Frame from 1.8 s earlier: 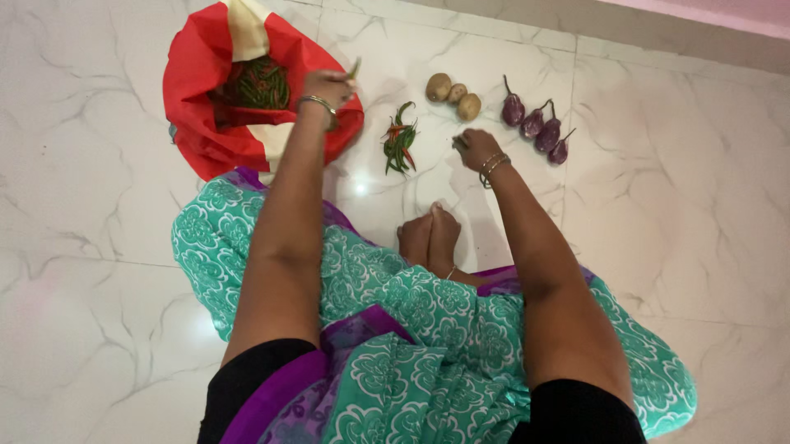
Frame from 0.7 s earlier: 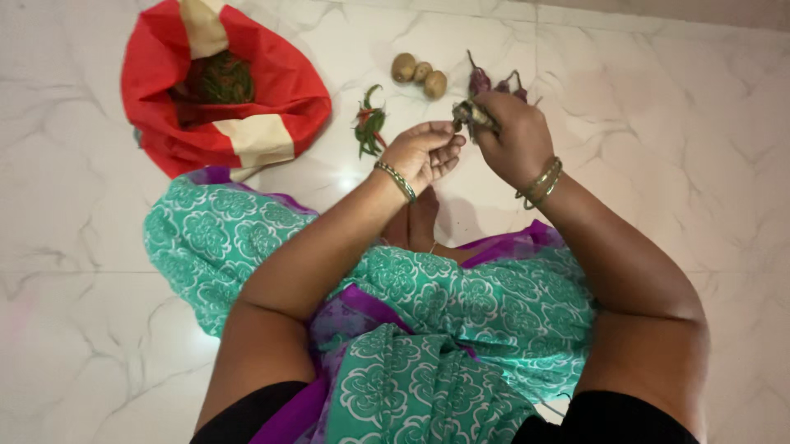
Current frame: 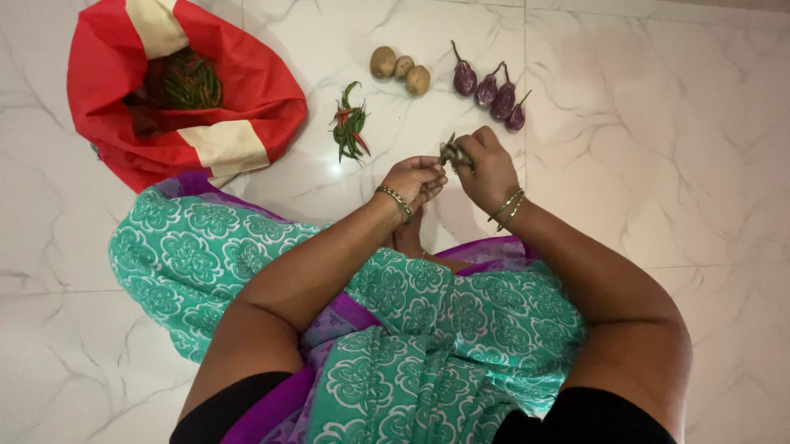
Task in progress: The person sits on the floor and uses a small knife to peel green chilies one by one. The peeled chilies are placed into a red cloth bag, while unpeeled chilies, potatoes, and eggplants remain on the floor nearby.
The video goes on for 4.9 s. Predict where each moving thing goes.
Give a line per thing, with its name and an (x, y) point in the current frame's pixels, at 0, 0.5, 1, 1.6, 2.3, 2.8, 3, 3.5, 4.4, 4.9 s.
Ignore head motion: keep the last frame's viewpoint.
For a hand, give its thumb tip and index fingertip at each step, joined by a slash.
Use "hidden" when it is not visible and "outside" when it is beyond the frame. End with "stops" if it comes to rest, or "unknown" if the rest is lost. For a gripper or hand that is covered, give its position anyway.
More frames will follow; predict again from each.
small grey-green scraping tool: (456, 154) (459, 149) (457, 151) (448, 161) (451, 154) (465, 135) (458, 145) (455, 149) (456, 155) (444, 166)
right hand: (458, 161)/(457, 145) (463, 153)/(461, 140) (459, 156)/(457, 143) (445, 165)/(441, 147) (451, 158)/(449, 143) (463, 140)/(466, 129) (450, 151)/(454, 138) (454, 155)/(447, 139) (453, 155)/(448, 142) (447, 168)/(437, 150)

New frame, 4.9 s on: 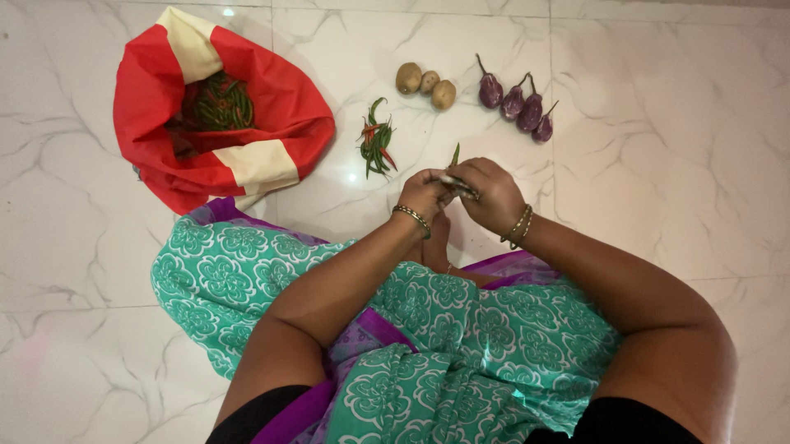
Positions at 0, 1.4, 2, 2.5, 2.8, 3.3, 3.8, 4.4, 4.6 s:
green chili: (454, 159) (461, 173) (456, 171) (455, 174) (452, 164) (459, 174) (451, 167) (463, 177) (464, 177)
small grey-green scraping tool: (459, 186) (475, 170) (465, 176) (466, 173) (459, 184) (474, 170) (460, 188) (479, 170) (481, 167)
left hand: (449, 183)/(448, 175) (456, 191)/(455, 184) (451, 188)/(450, 182) (453, 189)/(451, 183) (448, 187)/(446, 181) (456, 192)/(453, 184) (446, 187)/(445, 183) (460, 194)/(457, 189) (460, 196)/(457, 190)
right hand: (462, 188)/(452, 172) (475, 170)/(469, 156) (467, 177)/(458, 163) (468, 176)/(460, 163) (460, 185)/(453, 172) (473, 173)/(468, 159) (458, 192)/(449, 175) (478, 171)/(471, 158) (480, 167)/(474, 154)

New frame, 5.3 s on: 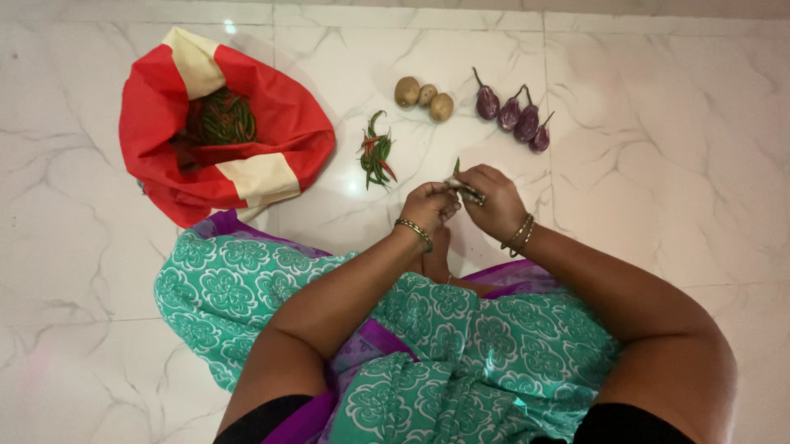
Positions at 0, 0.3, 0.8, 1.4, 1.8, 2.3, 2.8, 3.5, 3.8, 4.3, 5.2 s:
green chili: (456, 173) (472, 186) (443, 146) (403, 139) (415, 138) (415, 141) (416, 140) (411, 141) (412, 141) (407, 130) (408, 134)
small grey-green scraping tool: (465, 191) (487, 170) (452, 164) (401, 132) (419, 118) (415, 131) (423, 121) (413, 128) (416, 123) (410, 140) (416, 137)
left hand: (452, 195)/(449, 189) (466, 208)/(464, 200) (438, 175)/(437, 169) (410, 157)/(409, 153) (413, 159)/(411, 152) (413, 158)/(411, 152) (413, 161)/(411, 154) (409, 161)/(407, 153) stops
right hand: (465, 192)/(457, 178) (485, 173)/(479, 161) (450, 167)/(443, 150) (408, 142)/(403, 130) (426, 126)/(424, 118) (422, 142)/(421, 130) (425, 132)/(420, 118) (420, 139)/(413, 127) (423, 134)/(417, 120) (418, 151)/(409, 138) (422, 147)/(413, 136)

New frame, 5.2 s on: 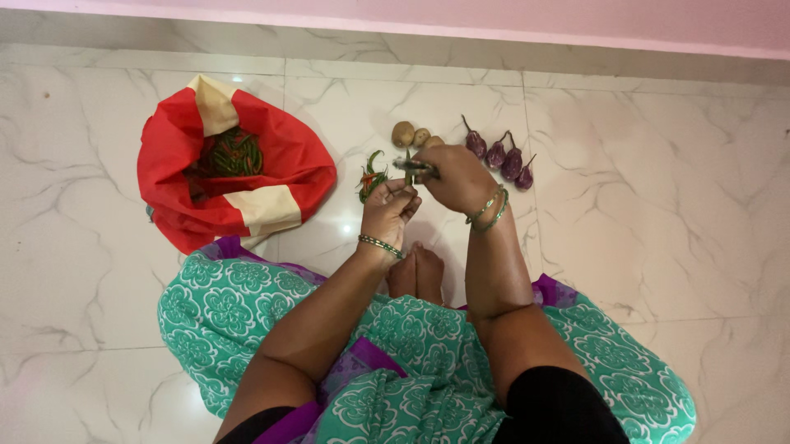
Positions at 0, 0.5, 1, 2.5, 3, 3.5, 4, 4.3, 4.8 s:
green chili: (409, 168) (410, 164) (412, 170) (405, 156) (412, 170) (415, 175) (402, 156) (412, 170) (402, 153)
small grey-green scraping tool: (416, 168) (416, 170) (420, 152) (412, 170) (418, 158) (418, 156) (408, 175) (417, 160) (411, 171)
right hand: (422, 177)/(414, 166) (421, 178)/(415, 171) (425, 159)/(421, 151) (418, 174)/(409, 165) (425, 163)/(416, 154) (420, 162)/(417, 154) (414, 181)/(403, 170) (420, 164)/(415, 157) (415, 174)/(406, 166)

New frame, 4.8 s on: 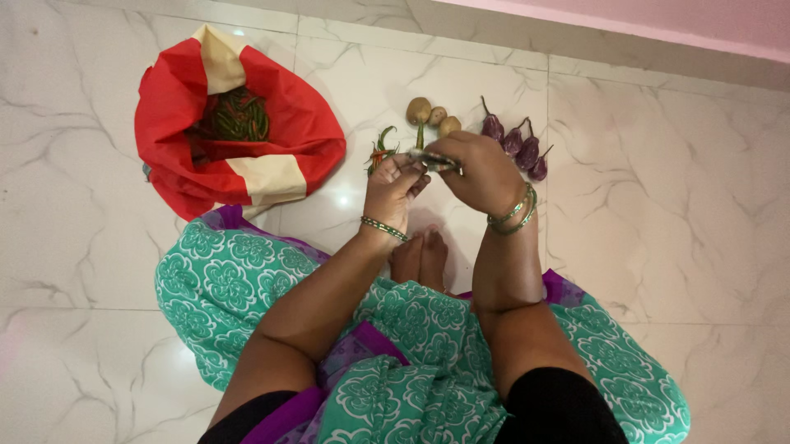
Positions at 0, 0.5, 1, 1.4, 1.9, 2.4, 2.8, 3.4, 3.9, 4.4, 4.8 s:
green chili: (420, 138) (438, 154) (429, 139) (423, 133) (428, 148) (429, 137) (432, 147) (429, 136) (427, 148) (427, 136) (429, 149)
small grey-green scraping tool: (433, 160) (453, 124) (465, 119) (421, 159) (443, 134) (429, 153) (448, 125) (427, 157) (438, 132) (426, 152) (438, 131)
left hand: (417, 168)/(416, 159) (431, 177)/(431, 170) (414, 161)/(418, 152) (409, 159)/(412, 154) (419, 167)/(423, 158) stops
right hand: (437, 164)/(428, 154) (455, 136)/(454, 119) (466, 129)/(464, 112) (432, 166)/(422, 152) (447, 142)/(441, 121) (429, 156)/(427, 148) (446, 129)/(448, 118) (431, 163)/(426, 150) (437, 137)/(439, 124) (425, 155)/(425, 144) (435, 136)/(441, 125)

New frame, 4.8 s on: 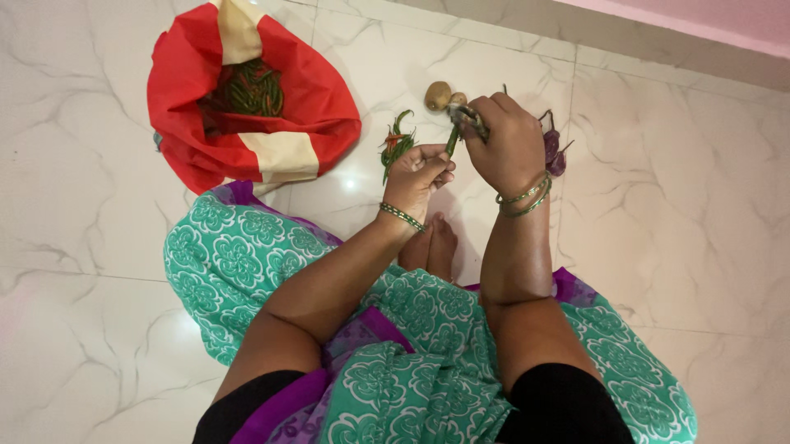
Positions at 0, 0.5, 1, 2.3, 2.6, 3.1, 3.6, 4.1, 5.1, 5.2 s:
small grey-green scraping tool: (467, 120) (456, 142) (463, 125) (456, 142) (455, 148) (467, 125) (455, 148) (462, 136) stops
right hand: (463, 125)/(471, 114) (456, 147)/(456, 134) (462, 131)/(465, 119) (454, 146)/(455, 136) (455, 152)/(454, 141) (464, 130)/(470, 121) (454, 151)/(455, 139) (458, 139)/(463, 129) stops

